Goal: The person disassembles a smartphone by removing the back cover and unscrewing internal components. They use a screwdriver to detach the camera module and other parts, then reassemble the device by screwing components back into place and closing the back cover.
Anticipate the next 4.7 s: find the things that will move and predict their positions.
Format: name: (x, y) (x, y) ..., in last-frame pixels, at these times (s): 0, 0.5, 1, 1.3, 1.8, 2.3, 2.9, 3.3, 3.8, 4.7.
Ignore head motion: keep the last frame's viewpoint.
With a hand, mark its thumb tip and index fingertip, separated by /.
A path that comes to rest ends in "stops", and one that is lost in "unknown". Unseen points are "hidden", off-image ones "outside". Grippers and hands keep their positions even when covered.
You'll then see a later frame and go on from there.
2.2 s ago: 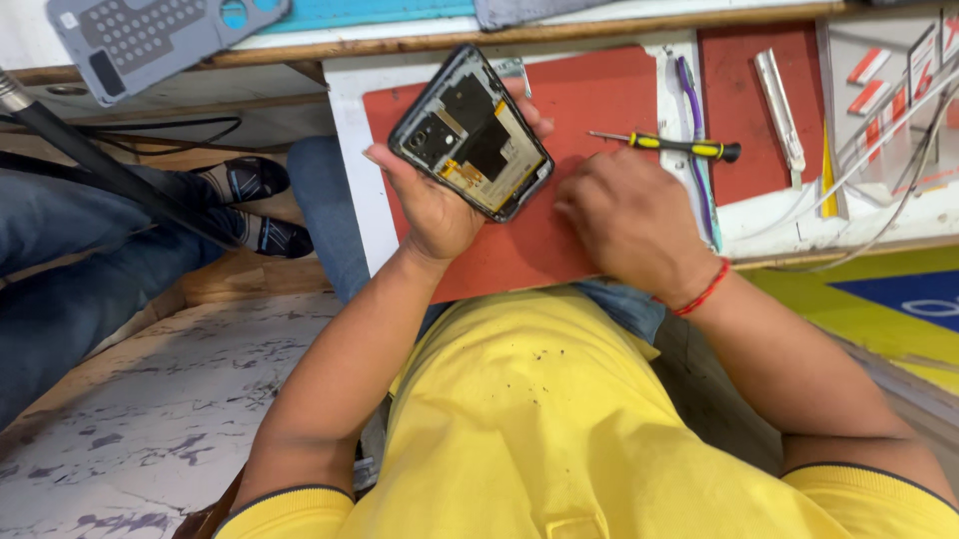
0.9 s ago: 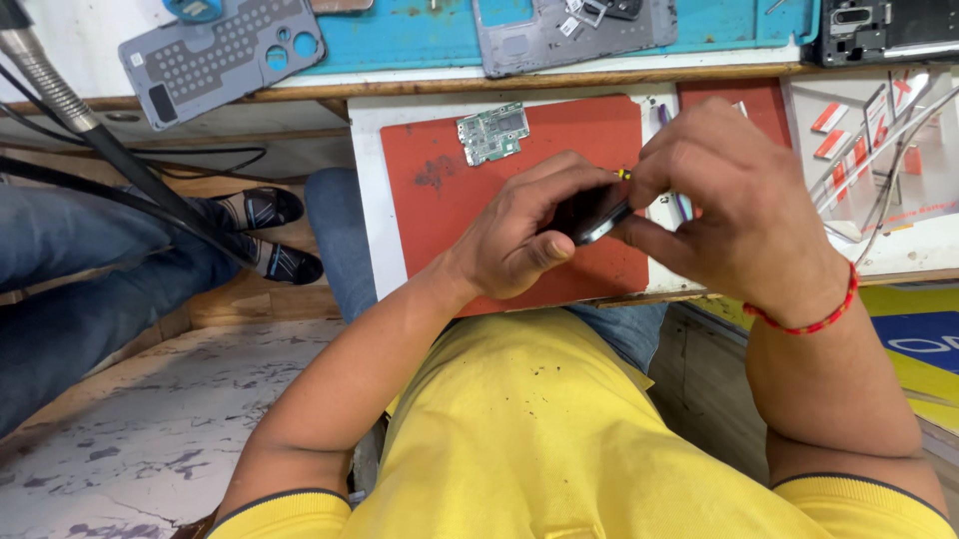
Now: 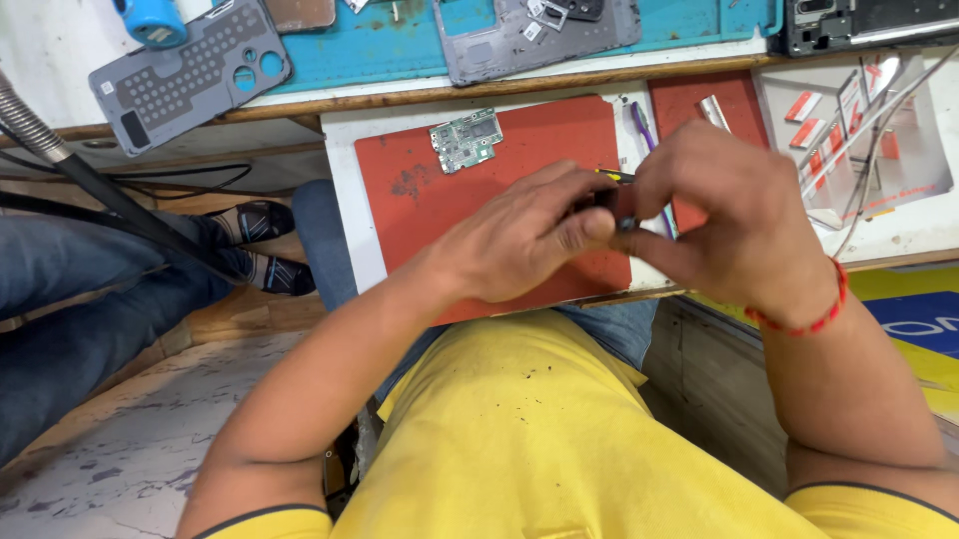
opened smartphone with exposed battery: (611, 210) (573, 233) (573, 238) (570, 237) (541, 243) (540, 223) (535, 201) (516, 201) (522, 202) (534, 212)
black phone midframe with camera cover: hidden hidden hidden hidden hidden (549, 163) (519, 145) (513, 141) (522, 146) (546, 151)
left hand: (600, 231)/(615, 193) (554, 274)/(592, 225) (570, 292)/(591, 231) (578, 290)/(594, 213) (538, 210)/(572, 209) (509, 200)/(558, 194) (530, 212)/(511, 145) (478, 196)/(544, 169) (475, 194)/(545, 170) (490, 199)/(547, 185)
right hand: (618, 230)/(653, 207) (601, 231)/(638, 201) (609, 232)/(629, 203) (600, 225)/(615, 207) (578, 221)/(580, 168) (540, 268)/(573, 201) (565, 309)/(552, 237) (521, 313)/(517, 268) (516, 323)/(516, 274) (558, 304)/(551, 233)

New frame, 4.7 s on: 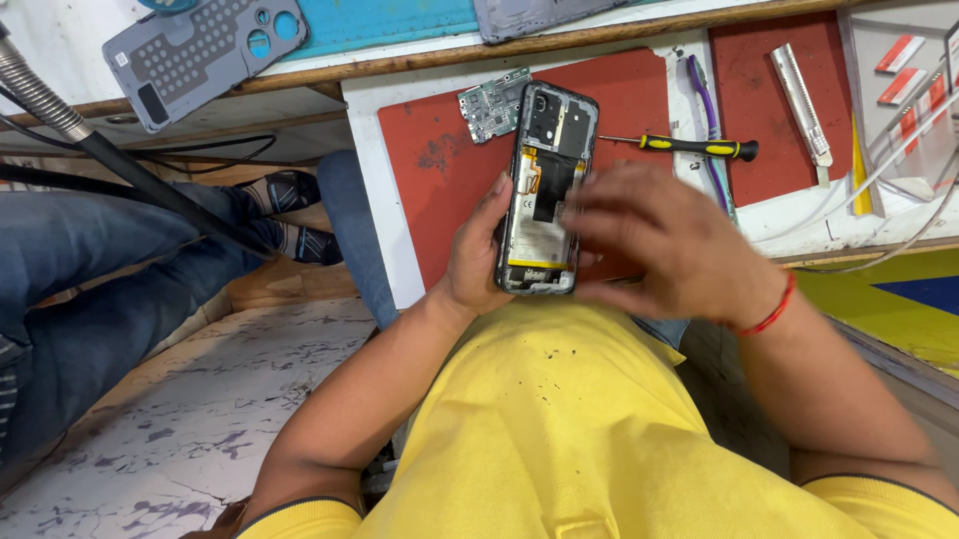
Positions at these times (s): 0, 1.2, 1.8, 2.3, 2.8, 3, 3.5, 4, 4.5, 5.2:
opened smartphone with exposed battery: (547, 190) (539, 211) (524, 218) (525, 214) (509, 207) (508, 206) (507, 209) (506, 207) (502, 212) (500, 216)
yellow and black screwdriver: (688, 145) (688, 145) (688, 145) (688, 145) (671, 125) (620, 173) (574, 203) (531, 196) hidden hidden
black phone midframe with camera cover: (559, 123) (559, 153) (573, 189) (574, 184) (563, 179) (561, 177) (557, 179) (554, 175) (544, 189) (545, 195)
left hand: (500, 177)/(561, 160) (496, 190)/(554, 173) (529, 288)/(477, 169) (540, 278)/(470, 175) (483, 269)/(435, 204) (496, 276)/(433, 202) (496, 277)/(444, 207) (494, 272)/(442, 204) (488, 267)/(447, 201) (490, 265)/(445, 199)
right hand: (574, 289)/(566, 214) (615, 188)/(555, 133) (588, 231)/(555, 142) (595, 232)/(580, 163) (683, 146)/(689, 129) (656, 185)/(651, 162) (599, 212)/(602, 205) (579, 226)/(566, 208) (555, 209)/(564, 180) (549, 194)/(561, 175)

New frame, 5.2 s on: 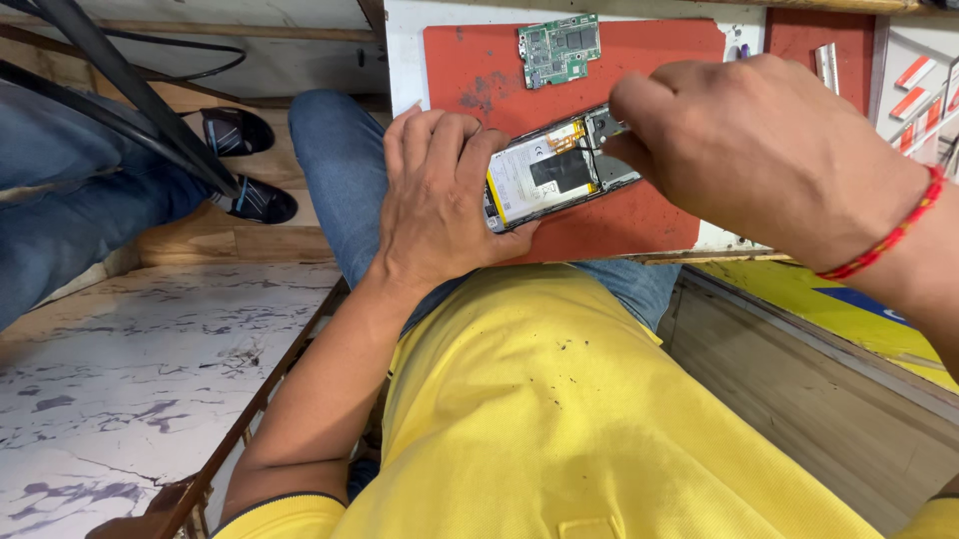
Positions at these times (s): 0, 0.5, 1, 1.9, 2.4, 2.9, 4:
opened smartphone with exposed battery: (554, 169) (563, 165) (563, 162) (557, 168) (556, 170) (566, 165) (579, 168)
yellow and black screwdriver: hidden (662, 140) (707, 130) (786, 142) stops
black phone midframe with camera cover: (610, 153) (619, 141) (626, 137) (624, 154) (620, 161) (640, 135) (673, 146)
left hand: (529, 223)/(499, 139) (531, 226)/(505, 140) (534, 227)/(511, 140) (541, 224)/(516, 135) (541, 225)/(518, 136) (542, 228)/(518, 137) (584, 229)/(567, 135)
right hand: (638, 146)/(656, 127) (676, 158)/(684, 140) (715, 129)/(752, 120) (604, 133)/(609, 120) (600, 133)/(610, 127) (644, 166)/(653, 84) (698, 189)/(691, 88)

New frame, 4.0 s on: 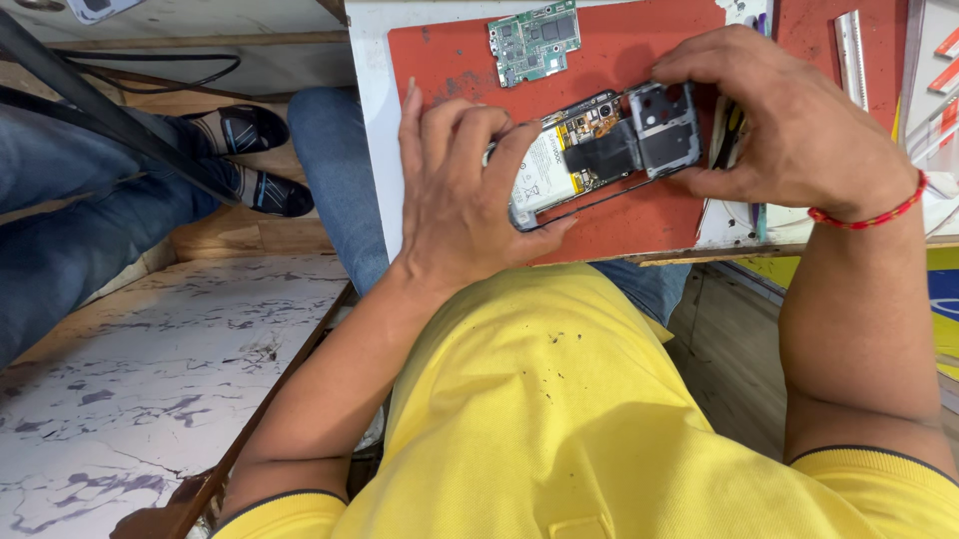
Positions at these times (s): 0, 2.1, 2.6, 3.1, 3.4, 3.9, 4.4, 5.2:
opened smartphone with exposed battery: (562, 162) (524, 168) (524, 168) (524, 168) (543, 162) (564, 157) (576, 168) (494, 158)
black phone midframe with camera cover: (637, 141) hidden outside outside stops

